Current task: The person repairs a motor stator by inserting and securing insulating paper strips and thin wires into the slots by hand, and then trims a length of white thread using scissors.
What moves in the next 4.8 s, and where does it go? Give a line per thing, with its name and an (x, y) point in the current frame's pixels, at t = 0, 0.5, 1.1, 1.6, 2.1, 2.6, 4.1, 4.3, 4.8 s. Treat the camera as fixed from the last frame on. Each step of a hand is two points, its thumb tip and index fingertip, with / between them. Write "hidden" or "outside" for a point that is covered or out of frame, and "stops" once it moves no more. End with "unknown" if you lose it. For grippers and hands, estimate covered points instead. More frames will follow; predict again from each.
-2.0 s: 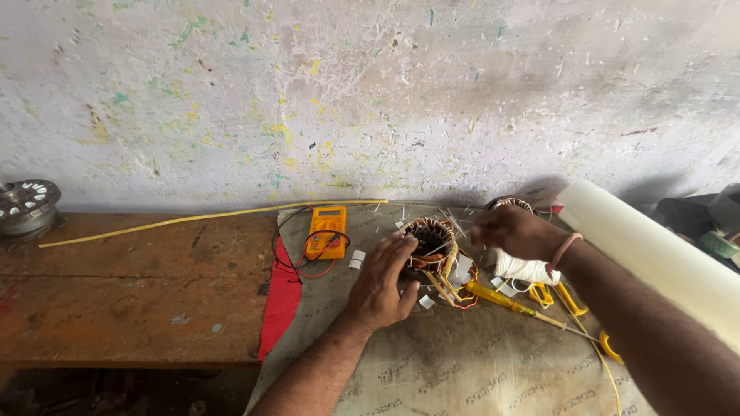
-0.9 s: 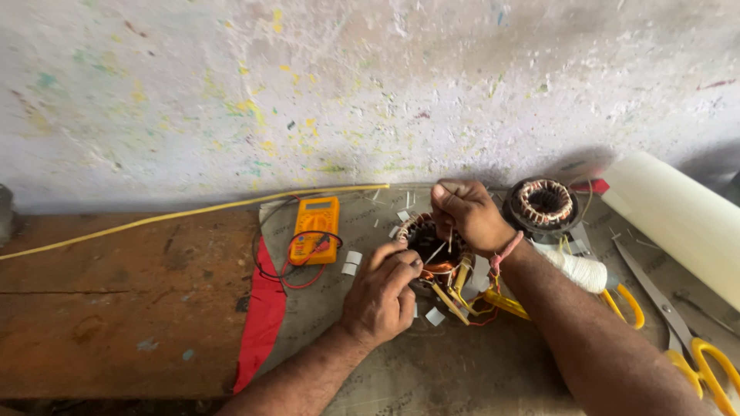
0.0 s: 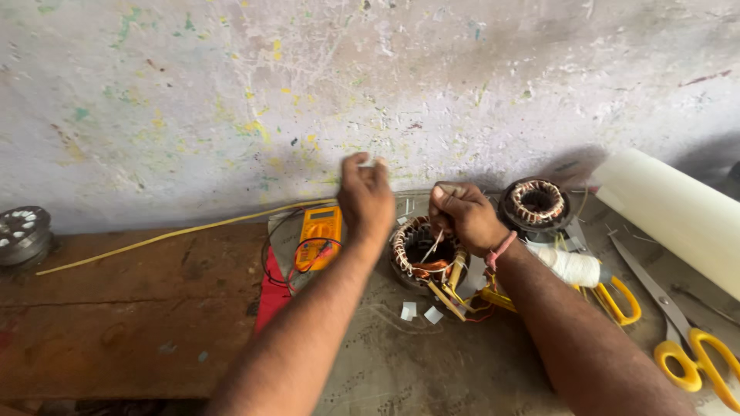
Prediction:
length of white thread: (432, 247) hidden hidden (443, 239) (440, 243) (436, 247) (395, 336) (394, 344) (403, 290)
left hand: (375, 166)/(366, 164) (467, 203)/(431, 167) (467, 198)/(426, 167) (434, 199)/(396, 164) (422, 194)/(393, 169) (414, 230)/(415, 212) (389, 275)/(402, 257) (394, 306)/(403, 270) (408, 311)/(410, 272)
right hand: (434, 188)/(438, 215) (445, 185)/(445, 210) (443, 186)/(444, 210) (441, 184)/(443, 208) (439, 190)/(441, 214) (439, 185)/(444, 213) (392, 312)/(409, 324) (392, 323)/(407, 334) (433, 283)/(420, 307)

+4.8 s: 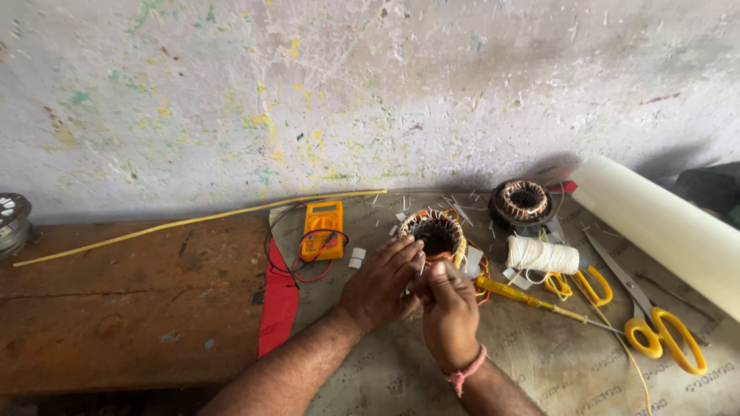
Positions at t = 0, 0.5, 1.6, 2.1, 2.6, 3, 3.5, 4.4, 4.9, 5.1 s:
length of white thread: (422, 269) hidden (425, 315) (418, 330) (418, 302) (452, 350) stops
left hand: (417, 292)/(420, 256) (425, 321)/(439, 284) (419, 320)/(418, 315) (409, 341)/(415, 335) (435, 352)/(431, 333) (473, 296)/(450, 306) (453, 282)/(454, 296) (438, 282)/(458, 273) (435, 277)/(439, 266) (435, 273)/(433, 264)
right hand: (444, 264)/(432, 286) (412, 341)/(414, 342) (489, 308)/(485, 292) (485, 305)/(478, 294) (487, 339)/(482, 324) (471, 343)/(473, 334) (462, 343)/(462, 333) (470, 324)/(463, 313) (479, 292)/(476, 281) (478, 278)/(473, 269)

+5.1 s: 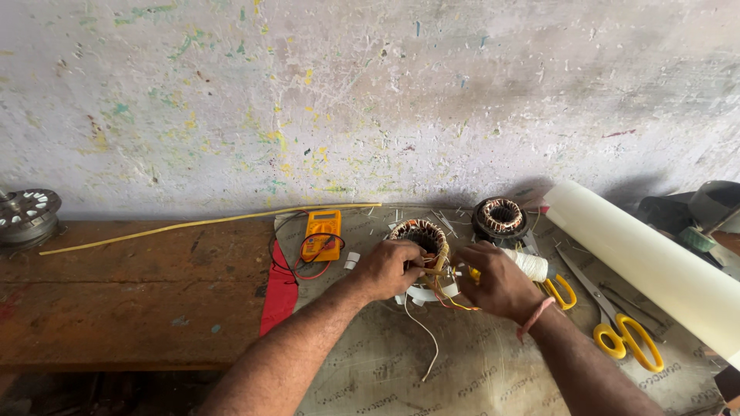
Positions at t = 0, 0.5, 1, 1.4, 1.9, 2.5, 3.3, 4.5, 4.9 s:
left hand: (422, 272)/(420, 264) (422, 267)/(422, 260) (419, 268)/(418, 262) (418, 264)/(415, 262) (419, 274)/(419, 251) (429, 285)/(427, 274) (428, 273)/(420, 257) (413, 266)/(413, 263) (417, 269)/(416, 260)
right hand: (456, 275)/(453, 267) (439, 269)/(433, 257) (437, 266)/(433, 257) (432, 266)/(429, 257) (432, 261)/(431, 255) (431, 263)/(431, 255) (430, 263)/(429, 257) (431, 265)/(428, 248) (428, 266)/(427, 261)

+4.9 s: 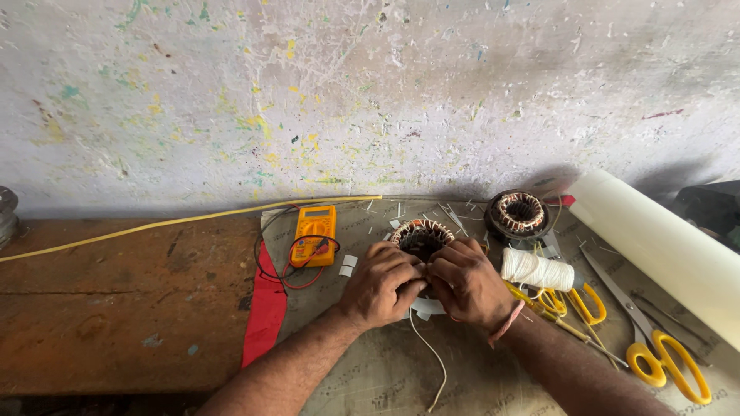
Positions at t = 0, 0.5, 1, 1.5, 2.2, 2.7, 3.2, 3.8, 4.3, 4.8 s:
length of white thread: (437, 357) (437, 357) (435, 352) (423, 344) (446, 335) (425, 314) (409, 290) stops
left hand: (419, 284)/(418, 274) (417, 276)/(419, 275) (423, 322)/(400, 313) (409, 310)/(402, 316) outside (458, 391)/(469, 381) (401, 309)/(392, 287) (391, 289)/(388, 280) (390, 293)/(389, 276) (387, 287)/(386, 266)

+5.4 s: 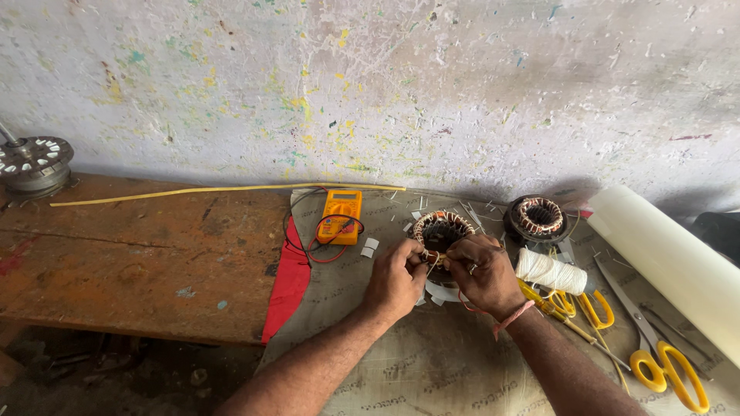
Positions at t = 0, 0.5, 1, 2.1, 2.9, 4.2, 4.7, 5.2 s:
length of white thread: (428, 269) (429, 266) (431, 269) (435, 264) (438, 258) (445, 234) (472, 235) (457, 244)
left hand: (423, 266)/(421, 253) (428, 264)/(421, 238) (419, 263)/(421, 242) (438, 266)/(435, 248) (436, 264)/(438, 259) stops
right hand: (452, 264)/(451, 259) (450, 264)/(452, 260) (452, 265)/(452, 259) (449, 264)/(453, 260) (451, 264)/(455, 260) (458, 218)/(460, 212) (509, 217)/(508, 212) (487, 202)/(485, 203)

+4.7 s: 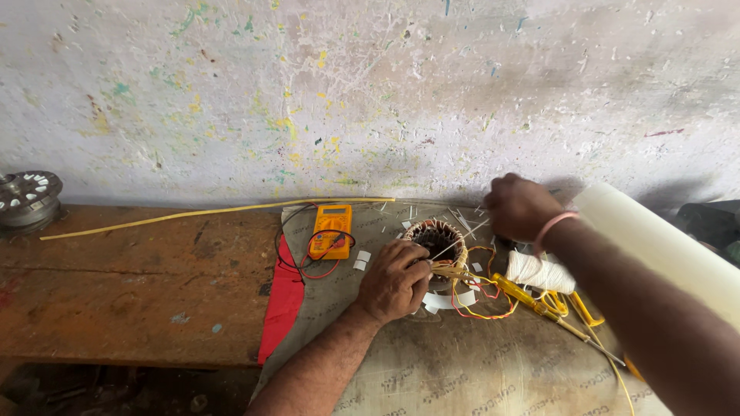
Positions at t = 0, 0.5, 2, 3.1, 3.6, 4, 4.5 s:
copper-wound motor stator with lead wires: (436, 248) (435, 247) (429, 239) (432, 241) (431, 236) (429, 233) (433, 238)
length of white thread: (460, 239) (445, 249) (435, 249) (435, 248) (438, 242) stops
left hand: (426, 274)/(427, 267) (425, 273)/(424, 268) (426, 267)/(421, 266) (419, 265)/(424, 253) (411, 266)/(423, 253) (409, 268)/(421, 256) (426, 290)/(428, 246)
right hand: (494, 220)/(494, 214) (472, 206)/(469, 207) (432, 202)/(439, 222) (448, 197)/(449, 218) (451, 191)/(452, 213) stops

